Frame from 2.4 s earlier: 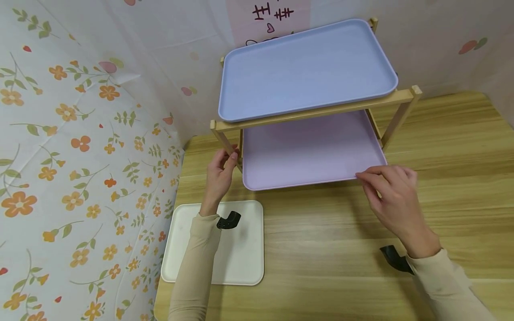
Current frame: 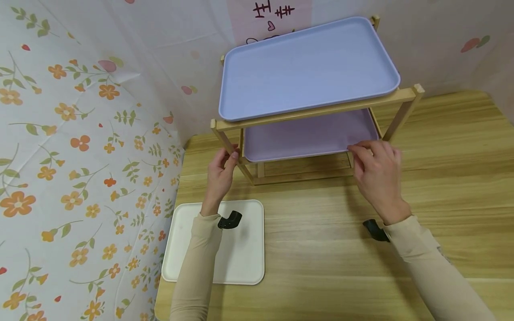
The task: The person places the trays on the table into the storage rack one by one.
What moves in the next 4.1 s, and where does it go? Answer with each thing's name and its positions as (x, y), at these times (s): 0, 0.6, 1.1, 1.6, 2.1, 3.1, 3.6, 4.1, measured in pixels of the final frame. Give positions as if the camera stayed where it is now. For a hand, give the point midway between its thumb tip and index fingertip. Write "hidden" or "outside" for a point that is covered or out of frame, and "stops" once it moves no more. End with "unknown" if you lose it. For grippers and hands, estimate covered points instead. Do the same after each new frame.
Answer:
right hand: (356, 149) (354, 144) (352, 142) (353, 142) (351, 144) (302, 196) (275, 230) (271, 234)

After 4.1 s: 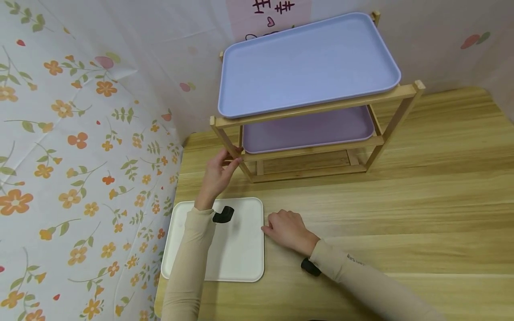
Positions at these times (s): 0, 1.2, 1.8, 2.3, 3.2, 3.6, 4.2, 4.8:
white tray: (215, 239) (222, 238) (242, 235) (257, 235) (278, 234) (279, 233) (279, 232) (276, 230)
right hand: (271, 232) (276, 233) (294, 228) (311, 225) (335, 222) (334, 221) (328, 219) (324, 224)

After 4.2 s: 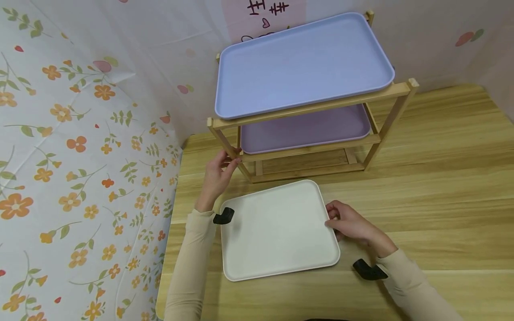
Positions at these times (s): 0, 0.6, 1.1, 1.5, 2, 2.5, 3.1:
white tray: (277, 231) (274, 230) (273, 228) (273, 227) (276, 228) (281, 228) (292, 222)
right hand: (326, 218) (323, 223) (322, 218) (322, 213) (325, 216) (332, 215) (348, 212)

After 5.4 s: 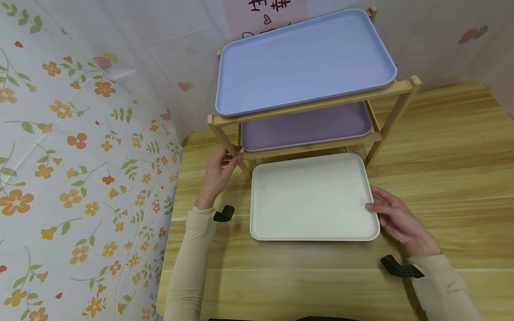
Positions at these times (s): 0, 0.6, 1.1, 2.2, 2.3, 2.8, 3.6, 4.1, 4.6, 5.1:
white tray: (312, 198) (309, 192) (309, 188) (307, 187) (307, 187) (307, 188) (307, 187) (307, 188) (309, 179) (309, 173)
right hand: (370, 198) (365, 192) (366, 185) (349, 222) (349, 223) (349, 226) (345, 224) (344, 223) (344, 212) (342, 205)

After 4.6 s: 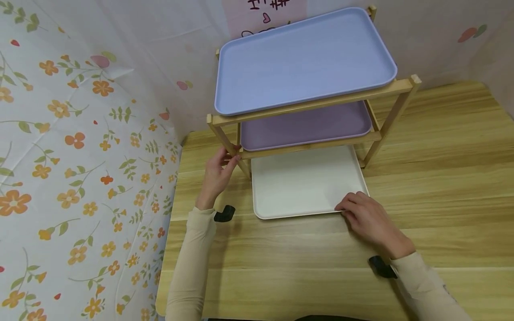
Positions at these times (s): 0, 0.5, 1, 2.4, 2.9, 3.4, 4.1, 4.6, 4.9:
white tray: (308, 178) (308, 172) (308, 170) (307, 165) (307, 163) (306, 161) (306, 159) stops
right hand: (344, 211) (342, 204) (341, 199) (335, 189) (332, 186) (330, 182) (330, 174) (330, 170) (331, 168)

